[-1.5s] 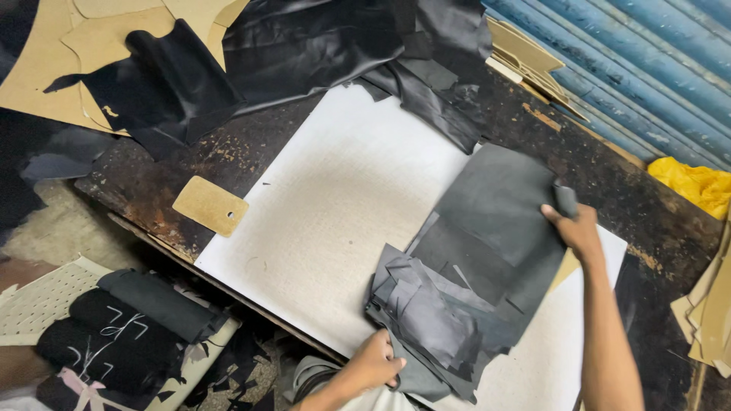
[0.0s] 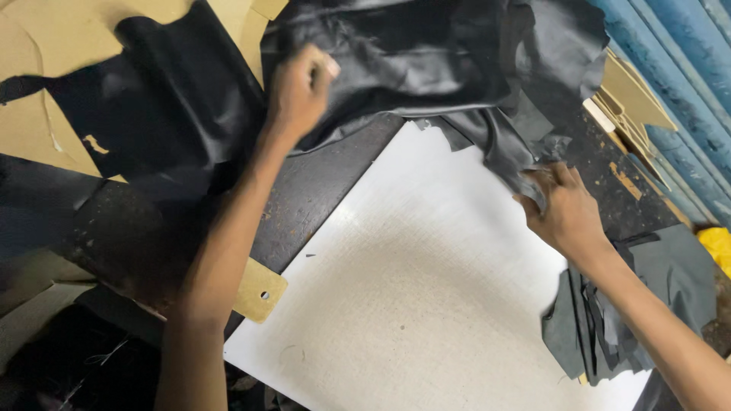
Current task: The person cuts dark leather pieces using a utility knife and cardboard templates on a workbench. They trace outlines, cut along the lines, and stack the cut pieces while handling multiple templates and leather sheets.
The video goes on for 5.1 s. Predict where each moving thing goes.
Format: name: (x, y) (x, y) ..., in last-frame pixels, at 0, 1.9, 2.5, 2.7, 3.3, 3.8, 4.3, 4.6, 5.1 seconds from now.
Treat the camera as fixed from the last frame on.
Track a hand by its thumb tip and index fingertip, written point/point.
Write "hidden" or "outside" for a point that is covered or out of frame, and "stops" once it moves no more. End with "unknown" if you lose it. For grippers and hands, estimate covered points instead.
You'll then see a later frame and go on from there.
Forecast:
large glossy black leather hide: (411, 66) (467, 74) (478, 123) (478, 123) (478, 123) hidden hidden hidden hidden
long irregular dark grey leather sheet: hidden hidden outside outside (459, 373) (428, 326) (446, 339) (489, 397) (496, 409)
left hand: (334, 64)/(328, 58) (383, 358)/(392, 335) outside outside (405, 365)/(397, 332) (404, 321)/(402, 315) (297, 309)/(278, 281) (390, 390)/(393, 361) (400, 401)/(406, 375)
right hand: (519, 201)/(525, 173) (559, 93)/(573, 80) (513, 357)/(517, 338) (484, 396)/(463, 365) (585, 389)/(588, 385) (445, 382)/(477, 385) outside outside outside

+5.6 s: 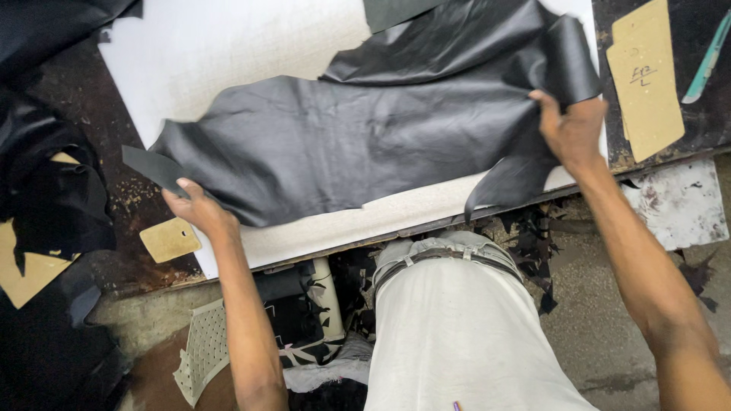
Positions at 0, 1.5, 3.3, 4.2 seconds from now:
long irregular dark grey leather sheet: (383, 126) (390, 151) (336, 156) (336, 156)
left hand: (182, 172)/(177, 166) (238, 218)/(241, 225) (195, 234)/(191, 232) (64, 172)/(57, 164)
right hand: (534, 91)/(542, 97) (565, 73)/(619, 48) unknown

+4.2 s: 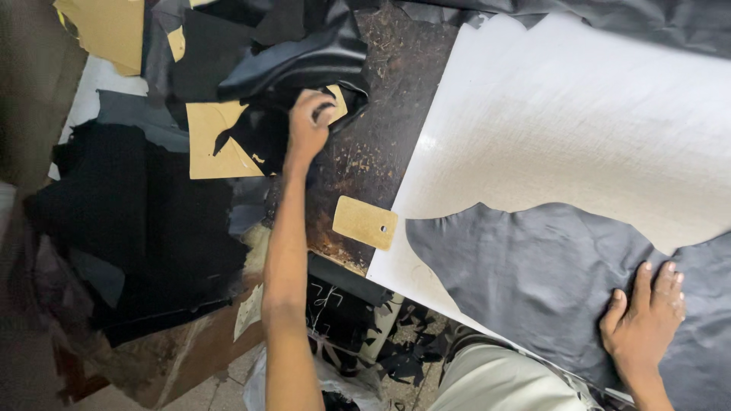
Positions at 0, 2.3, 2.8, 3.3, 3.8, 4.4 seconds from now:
ragged black leather scrap: (291, 97) (359, 8) (343, 73) stops
bunch of broad cardboard templates: (219, 143) (219, 143) (219, 143) (211, 80) (237, 98) (240, 97)
left hand: (330, 102)/(331, 92) outside (282, 163)/(271, 158) (201, 99)/(206, 96) (236, 140)/(247, 138) (252, 139)/(240, 137)
right hand: (616, 292)/(645, 269) (624, 290)/(652, 268) (624, 286)/(649, 266) (626, 281)/(650, 261) stops

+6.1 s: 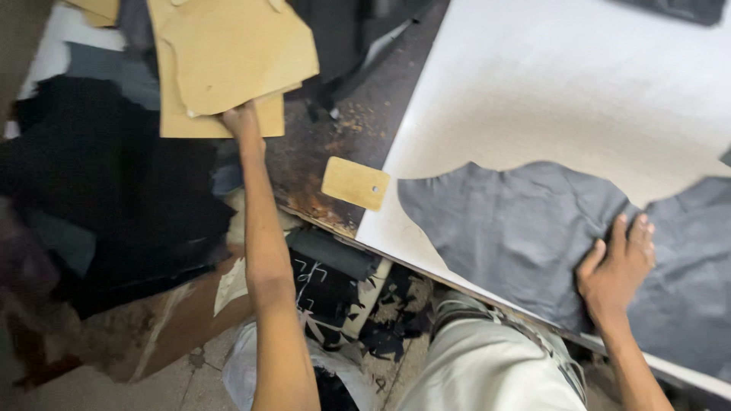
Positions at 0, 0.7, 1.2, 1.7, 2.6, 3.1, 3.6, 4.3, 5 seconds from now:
long cardboard template with neckline and red marking: (234, 63) (271, 112) (296, 145) (296, 286) (558, 260) (556, 264) (546, 258) (538, 251) (546, 256)
bunch of broad cardboard templates: (217, 91) hidden hidden (277, 127) stops
teal utility knife: hidden hidden outside outside outside outside outside outside (708, 315)
right hand: (597, 244)/(622, 221) (595, 241)/(626, 214) (543, 260)/(571, 231) (702, 331)/outside (666, 334)/(667, 332) (669, 342)/(675, 341) (637, 371)/(669, 354) (730, 387)/outside unknown

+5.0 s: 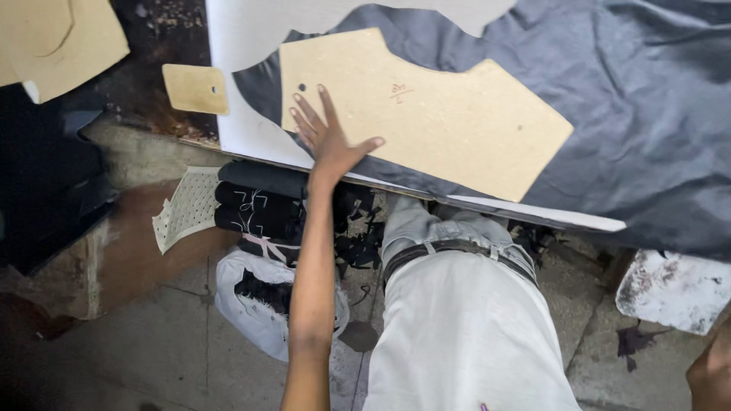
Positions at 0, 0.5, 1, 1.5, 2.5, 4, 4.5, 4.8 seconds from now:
teal utility knife: (461, 113) (233, 66) (190, 61) (227, 17) outside hidden hidden (591, 116)
left hand: (386, 144)/(318, 88) (413, 147)/(354, 100) (426, 151)/(385, 112) (430, 159)/(382, 102) (418, 170)/(382, 112) (405, 170)/(358, 107) (388, 175)/(338, 115) (386, 167)/(337, 100)

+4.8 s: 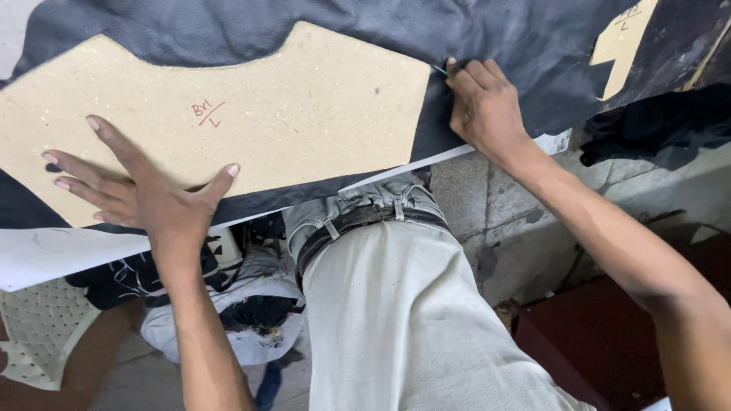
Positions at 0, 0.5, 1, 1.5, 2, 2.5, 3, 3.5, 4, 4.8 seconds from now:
long irregular dark grey leather sheet: (445, 51) (445, 51) (445, 51) (445, 51) (445, 51) (445, 51) (445, 51) (445, 51) (297, 59) (385, 56)
long cardboard template with neckline and red marking: (211, 126) (211, 126) (211, 126) (211, 126) (211, 126) (211, 126) (211, 126) (245, 130) outside outside
teal utility knife: (445, 73) (420, 106) (406, 178) (278, 186) (346, 175) (411, 164) (472, 154) (425, 91) (451, 73) (467, 87)
left hand: (240, 174)/(109, 126) (383, 165)/(390, 97) (355, 161)/(334, 87) (165, 156)/(58, 137) (147, 125)/(120, 125) (147, 115)/(118, 124) (139, 172)/(51, 163) outside/(25, 164) outside (149, 199)/(87, 151)
right hand: (462, 91)/(450, 72) (422, 118)/(419, 113) (410, 193)/(406, 184) (305, 199)/(279, 179) (157, 210)/(116, 188) (290, 193)/(267, 167) (449, 164)/(431, 142) (413, 103)/(410, 103) (412, 82)/(433, 80) (445, 87)/(457, 97)

